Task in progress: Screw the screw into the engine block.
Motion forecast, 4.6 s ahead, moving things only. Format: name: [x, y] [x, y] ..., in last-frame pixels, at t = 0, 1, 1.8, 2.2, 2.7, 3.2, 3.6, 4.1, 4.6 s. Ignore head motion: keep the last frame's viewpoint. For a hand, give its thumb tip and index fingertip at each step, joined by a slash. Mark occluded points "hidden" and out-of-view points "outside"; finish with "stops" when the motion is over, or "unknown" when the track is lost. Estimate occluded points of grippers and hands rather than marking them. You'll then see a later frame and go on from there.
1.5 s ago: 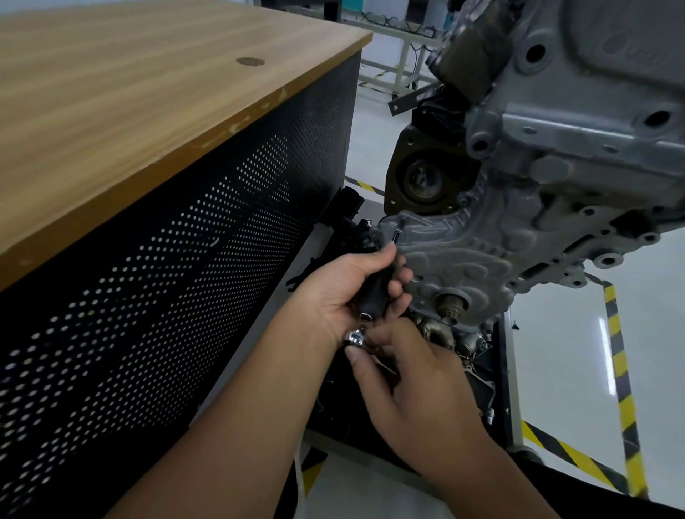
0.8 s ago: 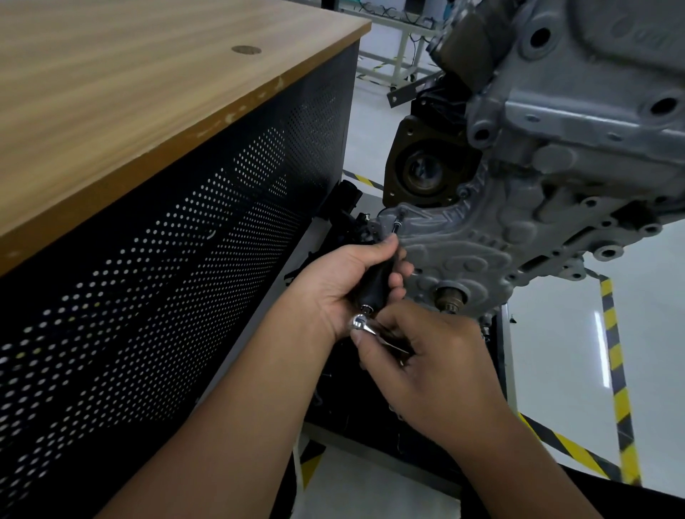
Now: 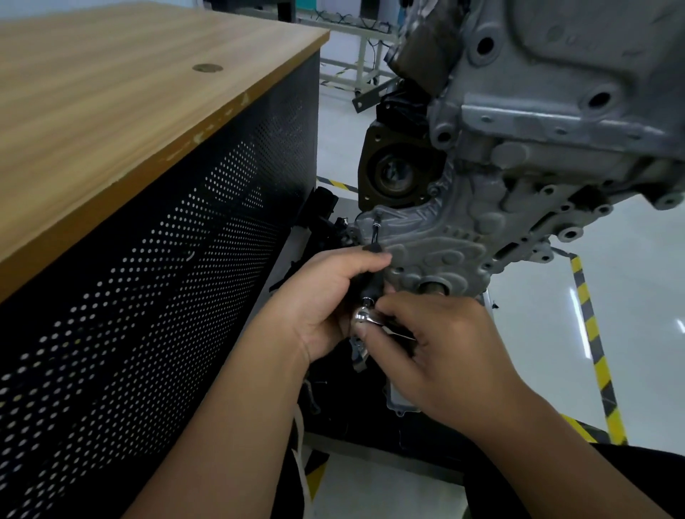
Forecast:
red-handled ratchet wrench: [401, 334] [378, 336] [375, 332] [394, 347] [404, 353] [393, 347] [400, 325] [408, 330] [425, 331]
left hand: [390, 261]/[400, 263] [404, 277]/[410, 279] [393, 276]/[398, 275] [383, 275]/[392, 267] [376, 261]/[384, 267] [369, 260]/[378, 265] [366, 248]/[383, 262] [391, 252]/[387, 268] [394, 253]/[393, 276]
right hand: [366, 318]/[380, 328] [370, 334]/[353, 341] [363, 324]/[385, 346] [359, 339]/[386, 340] [401, 372]/[391, 354] [388, 352]/[417, 369] [401, 318]/[418, 330] [404, 334]/[422, 330] [413, 326]/[446, 332]

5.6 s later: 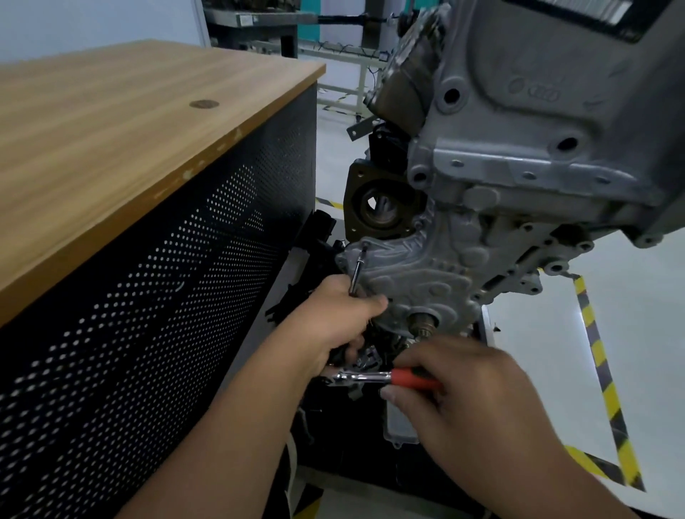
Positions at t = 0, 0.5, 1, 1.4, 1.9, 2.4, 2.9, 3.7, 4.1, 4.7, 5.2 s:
red-handled ratchet wrench: [394, 377] [394, 395] [392, 389] [378, 386] [375, 392] [377, 397] [368, 397] [406, 371] [399, 375] [405, 372] [409, 391]
black-handled socket driver: [348, 305] [349, 307] [355, 309] [345, 308] [343, 316] [341, 312] [339, 309] [355, 324] [351, 319] [360, 316] [354, 321]
left hand: [385, 300]/[370, 307] [387, 300]/[368, 302] [381, 290]/[380, 308] [370, 283]/[365, 301] [357, 294]/[353, 326] [355, 294]/[356, 323] [358, 303]/[353, 327] [373, 294]/[382, 328] [366, 315]/[369, 349] [377, 316]/[380, 341] [371, 312]/[375, 333]
right hand: [380, 398]/[395, 384] [372, 401]/[388, 392] [365, 356]/[378, 354] [372, 394]/[365, 383] [368, 394]/[384, 395] [373, 402]/[386, 403] [367, 404]/[373, 383] [355, 359]/[355, 355] [341, 359]/[356, 344] [363, 355]/[374, 337] [363, 356]/[368, 329]

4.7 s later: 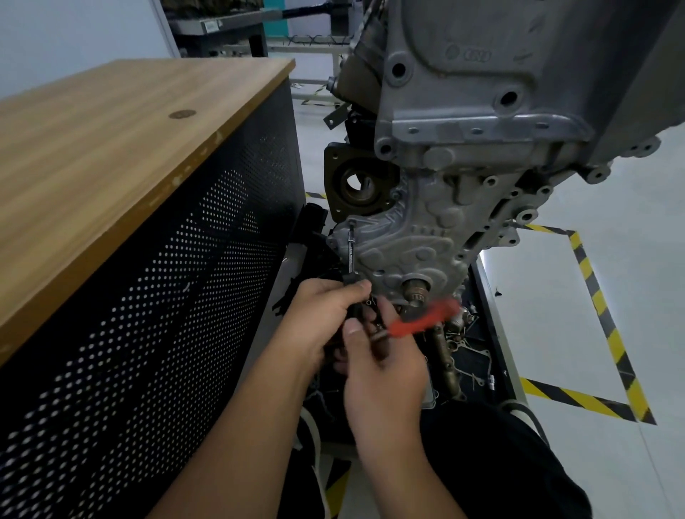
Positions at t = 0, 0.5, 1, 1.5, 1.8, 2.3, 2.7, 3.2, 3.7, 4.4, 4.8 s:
red-handled ratchet wrench: [398, 329] [403, 344] [366, 328] [361, 317] [355, 321] [367, 330] [419, 339] [409, 323] [381, 322] [395, 353] [393, 352]
black-handled socket driver: [352, 287] [348, 292] [335, 293] [330, 294] [328, 289] [346, 286] [356, 291] [353, 289] [349, 290] [349, 287] [356, 292]
left hand: [368, 284]/[373, 306] [362, 282]/[368, 300] [349, 275]/[358, 287] [345, 272]/[354, 281] [340, 270]/[353, 279] [359, 278]/[366, 289] [356, 279]/[368, 283] [356, 276]/[362, 283] [357, 278]/[359, 278] [350, 277]/[365, 274] [356, 275]/[373, 275]
right hand: [358, 319]/[366, 302] [358, 319]/[360, 296] [317, 338]/[327, 298] [313, 339]/[314, 329] [310, 340]/[308, 324] [329, 327]/[333, 305] [377, 309]/[362, 314] [351, 313]/[353, 317] [335, 332]/[343, 315] [363, 320]/[356, 315] [372, 320]/[357, 315]

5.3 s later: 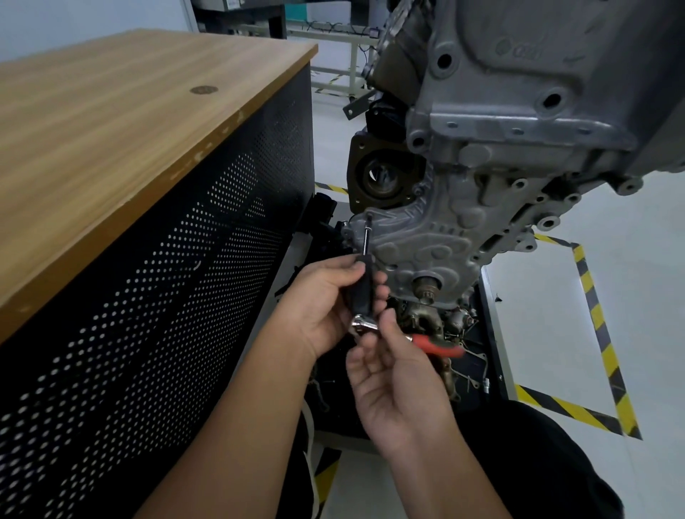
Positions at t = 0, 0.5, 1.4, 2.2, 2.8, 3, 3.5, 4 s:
red-handled ratchet wrench: [413, 341] [410, 332] [400, 342] [402, 343] [386, 345] [396, 345] [397, 359] [360, 400]
black-handled socket driver: [364, 276] [356, 276] [353, 271] [357, 272] [350, 271] [354, 273] [372, 287] [328, 300]
small metal screw: [368, 220] [367, 221] [366, 221] [371, 218] [369, 222] [370, 221] [385, 217] hidden
left hand: [365, 271]/[380, 266] [361, 265]/[373, 269] [360, 255]/[376, 253] [368, 254]/[372, 251] [359, 256]/[365, 256] [365, 260]/[370, 253] [380, 265]/[393, 259] [330, 214]/[347, 221]
right hand: [381, 309]/[372, 307] [360, 310]/[357, 313] [375, 344]/[423, 354] [370, 340]/[410, 363] [353, 348]/[394, 361] [364, 345]/[404, 358] [370, 361]/[396, 371] [306, 422]/[348, 374]

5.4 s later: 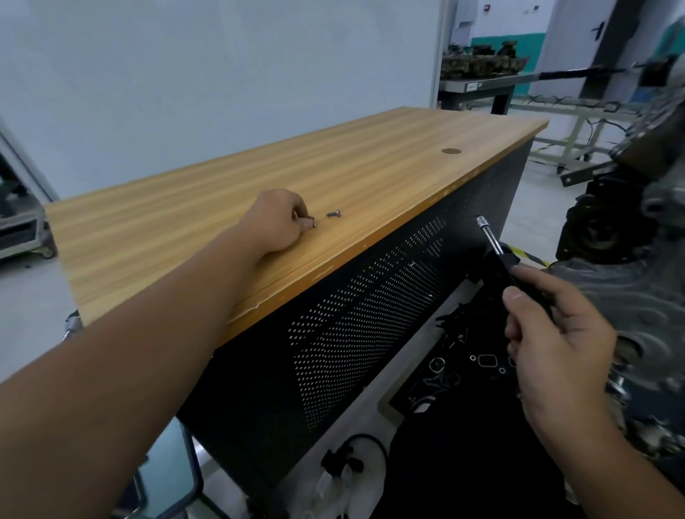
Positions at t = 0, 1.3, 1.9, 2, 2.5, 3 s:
red-handled ratchet wrench: hidden [625, 434] [682, 476] outside hidden hidden
black-handled socket driver: [513, 265] [628, 327] [651, 371] [645, 371] outside outside
small metal screw: [311, 223] [550, 266] [586, 313] [582, 314] [654, 335] outside
left hand: [312, 221]/[306, 219] [538, 258]/[546, 257] [576, 305]/[586, 303] [573, 305]/[583, 305] [656, 325]/[658, 327] outside
right hand: [509, 290]/[515, 268] [623, 351]/[628, 358] [644, 395]/[645, 403] [637, 394]/[644, 405] outside outside

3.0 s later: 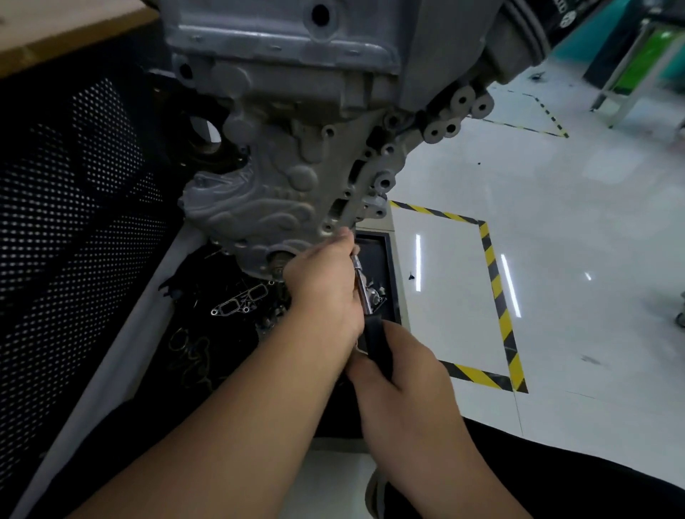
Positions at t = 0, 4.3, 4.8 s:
black-handled socket driver: [372, 327] hidden [143, 267]
small metal screw: [351, 247] [210, 227] [175, 226]
left hand: [353, 231]/[354, 240] [203, 209]/[201, 211] [209, 222]/[209, 217]

